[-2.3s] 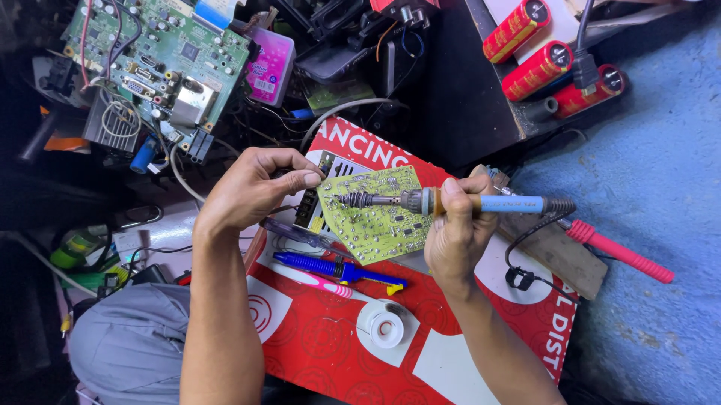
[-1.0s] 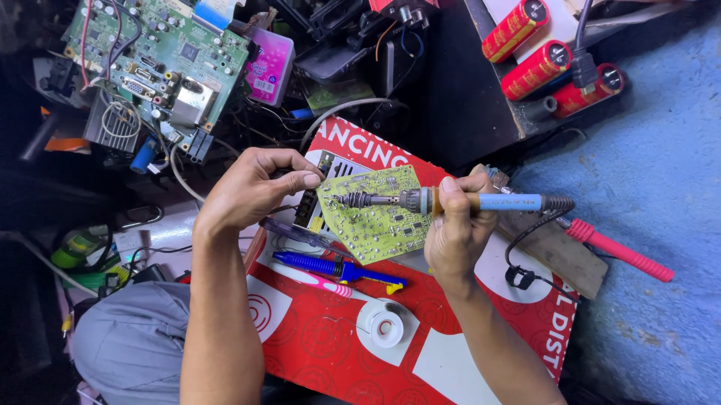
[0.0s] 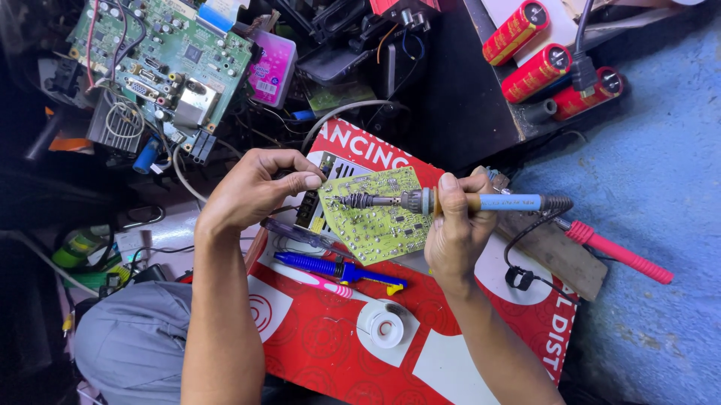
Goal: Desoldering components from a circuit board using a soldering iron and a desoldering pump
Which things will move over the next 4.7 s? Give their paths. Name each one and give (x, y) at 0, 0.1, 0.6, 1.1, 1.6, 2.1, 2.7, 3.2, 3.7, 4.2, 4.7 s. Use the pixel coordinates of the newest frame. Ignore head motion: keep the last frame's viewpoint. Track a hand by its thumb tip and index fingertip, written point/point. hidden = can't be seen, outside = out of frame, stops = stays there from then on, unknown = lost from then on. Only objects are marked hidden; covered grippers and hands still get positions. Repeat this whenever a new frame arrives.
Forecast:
left hand: (326, 181)/(327, 178) (323, 181)/(325, 178) (324, 182)/(324, 180) (324, 183)/(324, 182) (324, 185)/(323, 184) (324, 182)/(324, 180) (323, 185)/(323, 185) (320, 182)/(320, 180) (323, 185)/(322, 183) (322, 181)/(322, 179) (272, 141)/(279, 127)

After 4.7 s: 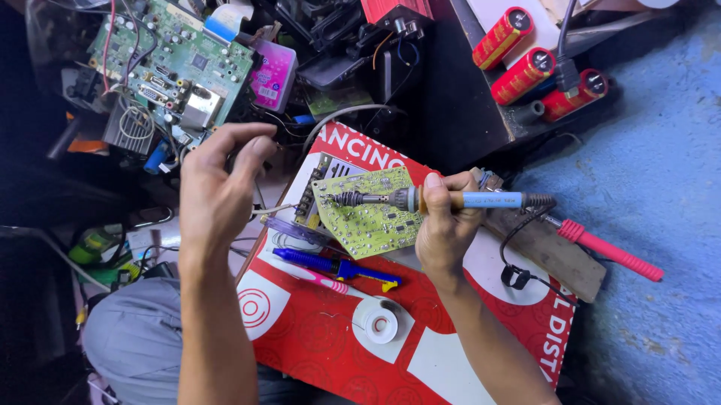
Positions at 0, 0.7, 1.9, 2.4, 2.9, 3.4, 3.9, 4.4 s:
left hand: (269, 140)/(275, 126) (308, 283)/(339, 275) (349, 285)/(367, 268) (328, 307)/(340, 290) (332, 294)/(330, 280) (266, 243)/(281, 224) (304, 268)/(315, 252) (355, 289)/(362, 278)

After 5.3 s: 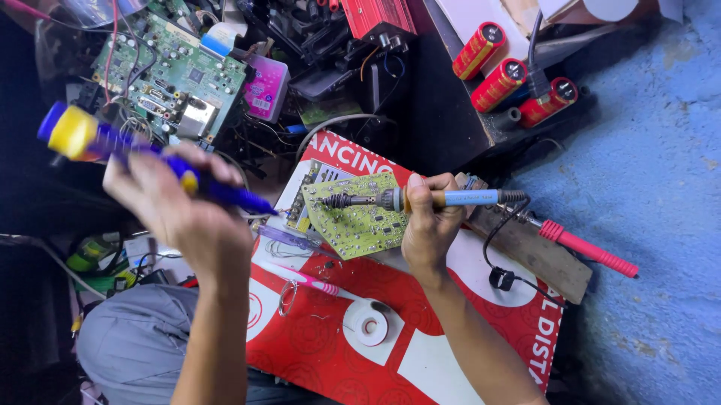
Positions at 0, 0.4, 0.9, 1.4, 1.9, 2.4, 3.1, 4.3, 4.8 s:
blue and yellow desoldering pump: (158, 161) (223, 122) (224, 130) (215, 133) (225, 133) (219, 120) (195, 124) (225, 121) (248, 124)
left hand: (140, 152)/(142, 145) (229, 98)/(215, 91) (232, 111)/(218, 99) (220, 114)/(207, 104) (228, 112)/(215, 105) (178, 119)/(241, 116) (209, 118)/(214, 114) (251, 115)/(241, 111) (284, 128)/(275, 123)
right hand: (416, 178)/(420, 204) (407, 173)/(408, 199) (408, 173)/(410, 199) (407, 175)/(411, 203) (408, 172)/(411, 201) (407, 174)/(409, 200) (414, 170)/(416, 194) (411, 172)/(412, 197) (407, 172)/(407, 196)

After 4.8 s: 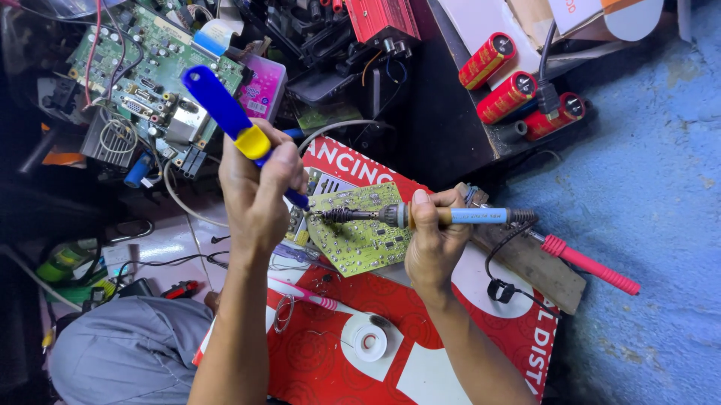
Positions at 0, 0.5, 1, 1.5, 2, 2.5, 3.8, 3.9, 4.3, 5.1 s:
blue and yellow desoldering pump: (252, 142) (280, 149) (203, 136) (194, 146) (178, 144) (182, 139) (188, 140) (190, 139) (213, 137) (213, 137)
left hand: (290, 146)/(281, 139) (309, 156)/(303, 154) (230, 127)/(223, 122) (129, 154)/(224, 153) (188, 139)/(202, 139) (203, 126)/(192, 128) (214, 124)/(206, 124) (214, 124)/(207, 124) (236, 123)/(230, 124) (237, 122)/(231, 122)
right hand: (416, 190)/(416, 215) (412, 193)/(412, 212) (422, 188)/(422, 206) (430, 187)/(433, 209) (427, 186)/(430, 206) (426, 186)/(428, 205) (428, 187)/(430, 206) (429, 188)/(432, 208) (428, 188)/(430, 209) (435, 188)/(433, 210)

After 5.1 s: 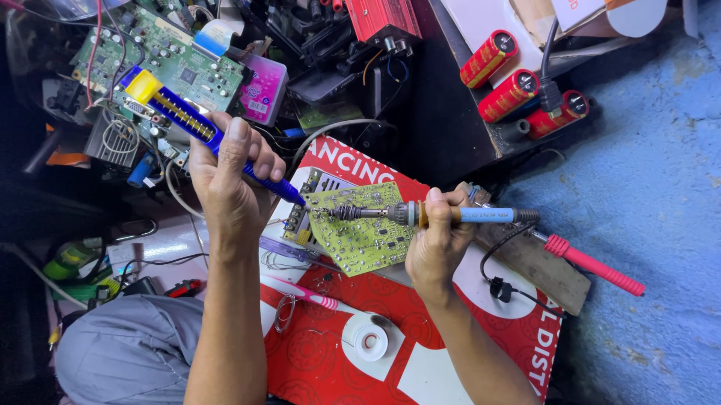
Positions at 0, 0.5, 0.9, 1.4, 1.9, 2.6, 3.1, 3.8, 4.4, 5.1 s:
blue and yellow desoldering pump: (214, 137) (213, 137) (214, 136) (213, 137) (214, 138) (214, 138) (213, 137) (191, 137) (280, 162) (287, 175)
left hand: (238, 122)/(233, 122) (236, 122)/(231, 122) (236, 121)/(233, 123) (235, 121)/(233, 122) (236, 120)/(232, 124) (237, 121)/(234, 123) (235, 122)/(232, 122) (213, 116)/(211, 120) (317, 165)/(304, 167) (319, 195)/(315, 185)
right hand: (437, 188)/(435, 210) (439, 191)/(438, 214) (441, 192)/(440, 214) (436, 194)/(436, 216) (435, 193)/(435, 216) (433, 194)/(435, 217) (435, 196)/(436, 219) (433, 195)/(435, 218) (441, 196)/(444, 219) (437, 199)/(442, 224)

